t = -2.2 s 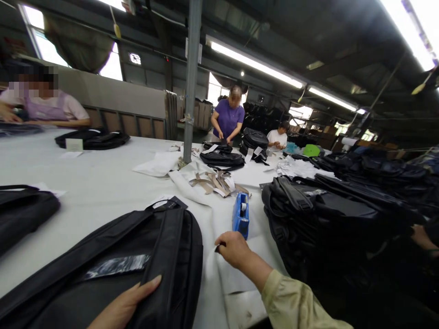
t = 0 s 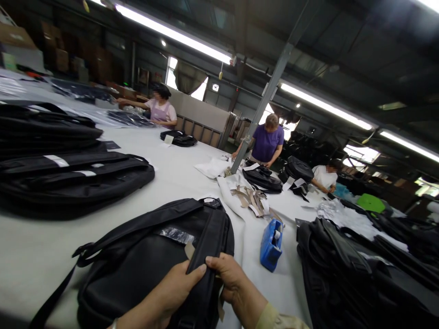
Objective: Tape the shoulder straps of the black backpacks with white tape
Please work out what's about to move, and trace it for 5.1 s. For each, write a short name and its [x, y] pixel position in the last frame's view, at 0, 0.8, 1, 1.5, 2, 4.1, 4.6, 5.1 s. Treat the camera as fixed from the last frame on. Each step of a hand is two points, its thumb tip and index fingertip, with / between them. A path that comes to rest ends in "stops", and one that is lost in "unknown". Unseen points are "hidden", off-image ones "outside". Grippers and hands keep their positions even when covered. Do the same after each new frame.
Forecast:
white and brown paper strip: [193, 254] [198, 264] [195, 263] [189, 262] [194, 271] hidden [200, 271] [196, 273]
left hand: [208, 263]/[207, 268] [204, 270]/[203, 282] [207, 272]/[203, 285] [202, 261]/[201, 278] [201, 267]/[197, 280] unknown
right hand: [207, 261]/[205, 263] [219, 262]/[217, 263] [208, 261]/[207, 257] [201, 256]/[200, 252] [188, 269]/[190, 269] [273, 255]/[268, 258] [239, 268]/[237, 275] [202, 274]/[214, 280]

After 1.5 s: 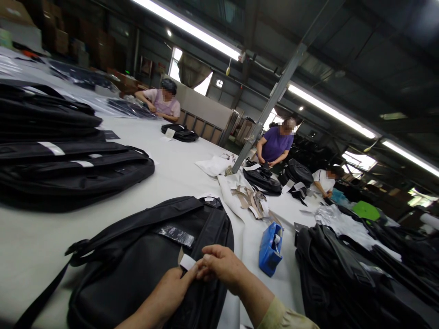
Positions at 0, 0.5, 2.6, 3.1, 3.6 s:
white and brown paper strip: [189, 263] [194, 273] hidden [199, 274] [195, 275]
right hand: [202, 259]/[201, 253] [188, 272]/[190, 271] [273, 260]/[268, 263] [240, 273]/[237, 279] [202, 277]/[214, 284]

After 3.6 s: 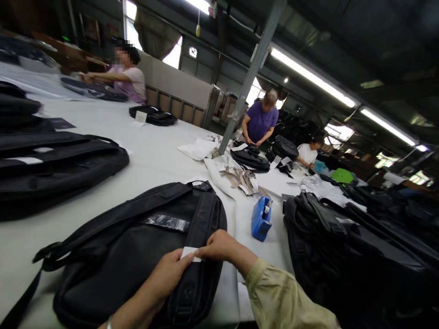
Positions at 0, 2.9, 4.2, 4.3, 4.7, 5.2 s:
black backpack: [151, 251] [185, 266] [201, 240] [201, 241] [200, 243] [190, 253]
white and brown paper strip: [191, 254] [226, 243] stops
left hand: [198, 255]/[199, 256] [112, 259]/[117, 253] [186, 204]/[187, 208] [187, 203]/[187, 207] [186, 201]/[187, 206] [184, 197]/[186, 198]
right hand: [196, 255]/[209, 258] [256, 256]/[254, 251] [167, 243]/[167, 245] [165, 248]/[167, 248] [165, 249]/[165, 247] [159, 258]/[152, 258]

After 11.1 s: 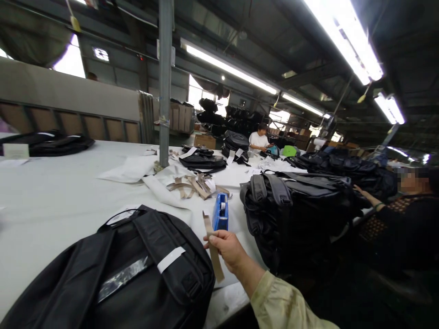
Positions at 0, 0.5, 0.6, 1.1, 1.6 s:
black backpack: hidden [111, 319] [114, 321] [111, 319] outside
white and brown paper strip: [213, 249] [152, 288] [139, 291] [138, 309] [96, 316]
right hand: [209, 238]/[207, 241] [148, 267]/[153, 279] [135, 286]/[139, 301] [113, 324]/[132, 271] [107, 312]/[110, 327]

